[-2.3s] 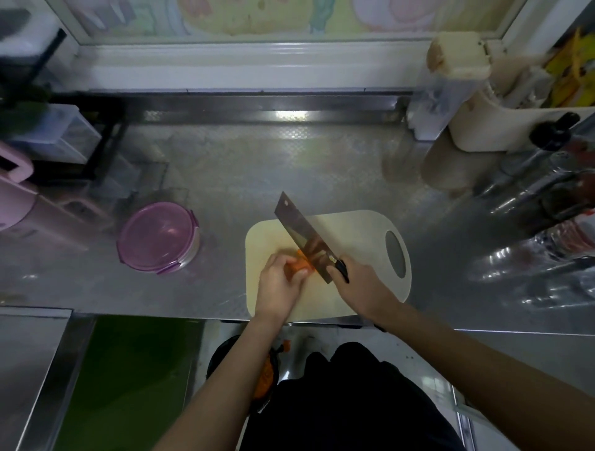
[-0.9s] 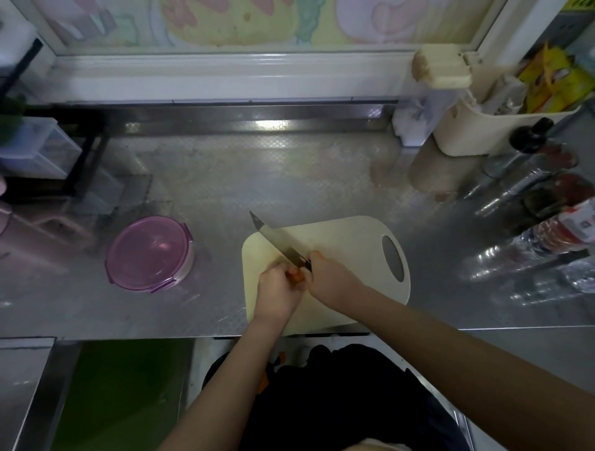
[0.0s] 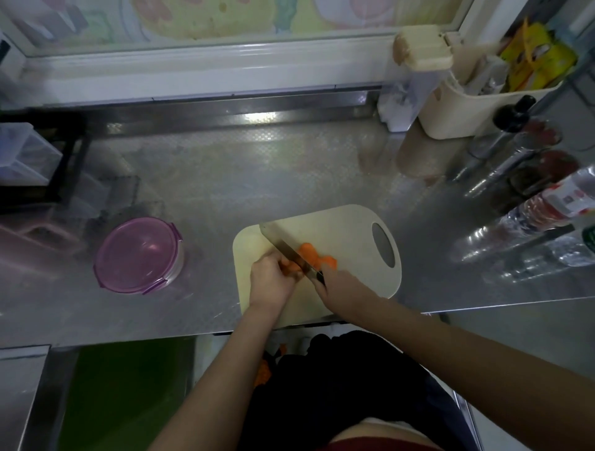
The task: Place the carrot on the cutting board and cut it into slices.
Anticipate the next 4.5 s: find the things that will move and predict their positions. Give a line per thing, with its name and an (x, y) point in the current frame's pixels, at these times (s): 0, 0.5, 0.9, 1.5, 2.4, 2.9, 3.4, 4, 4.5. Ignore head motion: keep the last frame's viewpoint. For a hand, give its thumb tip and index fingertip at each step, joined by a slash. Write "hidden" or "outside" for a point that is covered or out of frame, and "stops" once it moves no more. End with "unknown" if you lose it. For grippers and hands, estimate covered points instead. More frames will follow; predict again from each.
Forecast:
cleaver with black handle: (289, 251) (286, 238) (295, 229) (289, 242) (285, 246) (295, 258) (285, 244) (283, 240) (278, 238)
right hand: (312, 277)/(317, 267) (311, 260)/(313, 263) (318, 260)/(327, 266) (316, 272)/(319, 264) (312, 273)/(314, 263) (326, 287)/(328, 272) (309, 272)/(314, 266) (310, 262)/(311, 257) (301, 262)/(306, 258)

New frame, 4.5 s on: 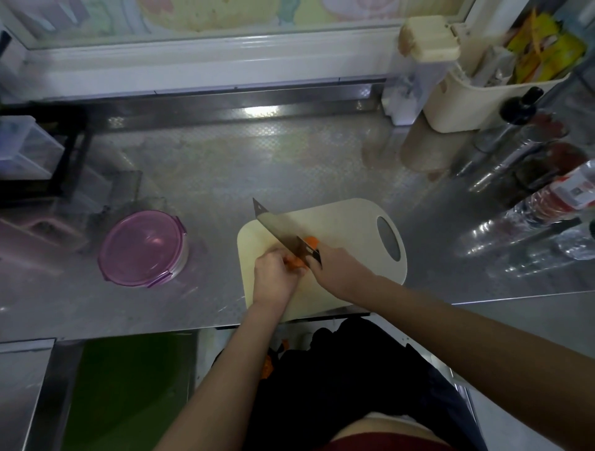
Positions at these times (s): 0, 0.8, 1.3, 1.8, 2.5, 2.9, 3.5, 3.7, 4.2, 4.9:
cleaver with black handle: (284, 232) (295, 246) (279, 238) (287, 228) (295, 234) (290, 239) (278, 234) (279, 234) (298, 248) (281, 240)
right hand: (307, 256)/(311, 252) (324, 269)/(329, 264) (305, 262)/(312, 256) (313, 249)/(315, 258) (321, 254)/(328, 264) (318, 257)/(324, 262) (304, 254)/(312, 253) (302, 257)/(313, 255) (325, 271)/(337, 272) (309, 265)/(320, 263)

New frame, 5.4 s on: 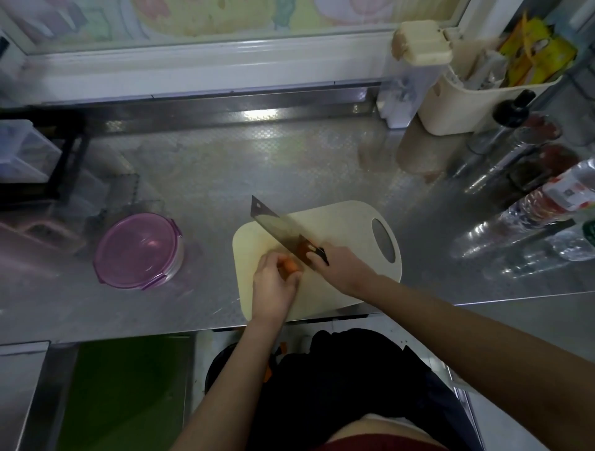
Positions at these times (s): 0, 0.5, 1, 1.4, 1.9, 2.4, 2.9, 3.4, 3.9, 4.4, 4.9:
cleaver with black handle: (284, 232) (290, 239) (291, 243) (279, 237) (282, 240) (291, 249) (285, 240) (282, 250) (283, 246) (293, 262) (286, 250)
left hand: (299, 271)/(290, 260) (298, 266)/(288, 259) (295, 268)/(290, 267) (296, 268)/(290, 267) (298, 269)/(294, 267) (299, 268)/(293, 267) (297, 268)/(291, 267) stops
right hand: (308, 253)/(316, 258) (316, 267)/(319, 265) (315, 271)/(324, 266) (304, 261)/(311, 260) (305, 263)/(310, 258) (315, 277)/(325, 277) (305, 267)/(314, 263) (302, 279)/(313, 277) (307, 277)/(316, 276) (321, 294)/(327, 297) (314, 277)/(322, 264)

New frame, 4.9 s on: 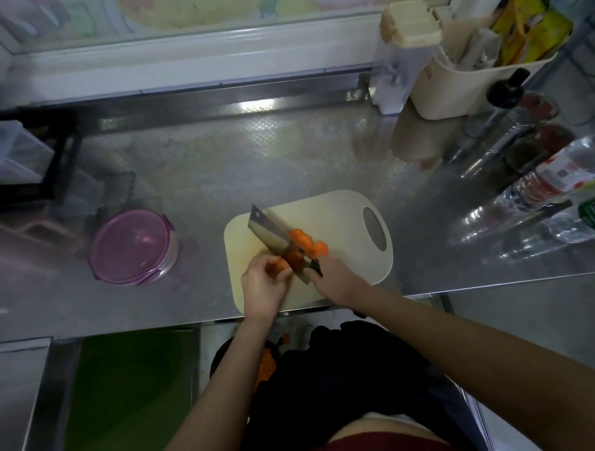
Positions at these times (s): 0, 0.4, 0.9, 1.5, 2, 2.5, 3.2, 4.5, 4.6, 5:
cleaver with black handle: (278, 242) (280, 229) (281, 231) (276, 231) (272, 228) (283, 241) (271, 230) (278, 232) (282, 230) (287, 228)
right hand: (306, 268)/(315, 254) (305, 255)/(315, 259) (305, 258)/(313, 258) (300, 257)/(309, 253) (295, 257)/(304, 248) (310, 267)/(317, 265) (294, 257)/(301, 243) (300, 258)/(310, 260) (304, 255)/(313, 260) (310, 258)/(316, 257)

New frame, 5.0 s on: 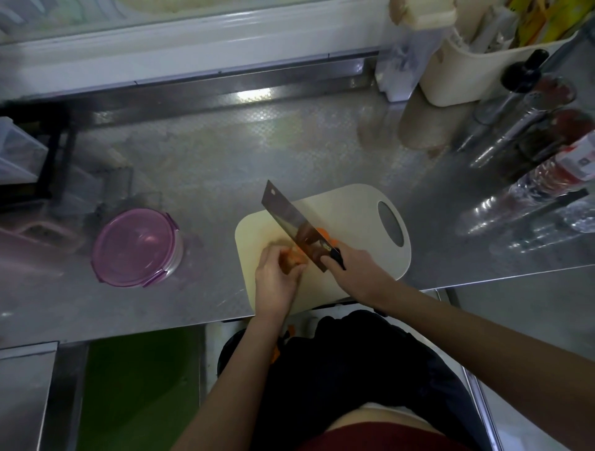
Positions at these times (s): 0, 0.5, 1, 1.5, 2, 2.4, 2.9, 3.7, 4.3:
cleaver with black handle: (296, 224) (291, 233) (297, 229) (300, 234) (296, 233) (291, 230) (303, 237) (298, 237) (291, 231)
left hand: (304, 264)/(294, 256) (305, 257)/(290, 243) (303, 260)/(296, 254) (305, 261)/(298, 257) (306, 263)/(298, 258) (305, 266)/(301, 264) stops
right hand: (321, 255)/(326, 254) (314, 259)/(323, 261) (322, 258)/(328, 259) (328, 263)/(336, 264) (322, 256)/(330, 258) (316, 251)/(326, 252) (327, 262)/(336, 262) (326, 264)/(333, 261) (315, 264)/(322, 257)

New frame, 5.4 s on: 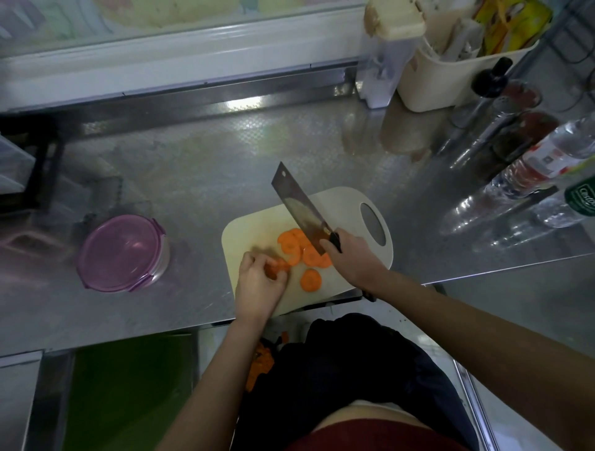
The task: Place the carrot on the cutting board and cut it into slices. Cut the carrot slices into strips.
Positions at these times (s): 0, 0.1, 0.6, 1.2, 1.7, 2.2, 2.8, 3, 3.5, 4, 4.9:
cleaver with black handle: (300, 207) (301, 211) (300, 220) (302, 220) (311, 214) (311, 212) (296, 219) (282, 239) (268, 234) (255, 235) (254, 241)
peeled carrot: (276, 267) (278, 268) (280, 257) (274, 263) (269, 267) (269, 267) (269, 262) (256, 261) (260, 264) (264, 267) (264, 267)
left hand: (283, 268)/(277, 268) (290, 270)/(277, 265) (280, 257)/(278, 260) (307, 270)/(291, 253) (315, 258)/(298, 249) (312, 274)/(304, 265) (280, 261)/(262, 260) (264, 257)/(248, 257) (271, 268)/(250, 253) (266, 266)/(254, 261) (268, 266)/(261, 265)
right hand: (322, 238)/(333, 250) (322, 242)/(331, 251) (319, 251)/(331, 260) (323, 249)/(334, 258) (331, 247)/(339, 255) (332, 245)/(340, 254) (322, 253)/(334, 263) (307, 266)/(314, 261) (291, 265)/(300, 263) (280, 266)/(292, 270) (276, 261)/(288, 275)

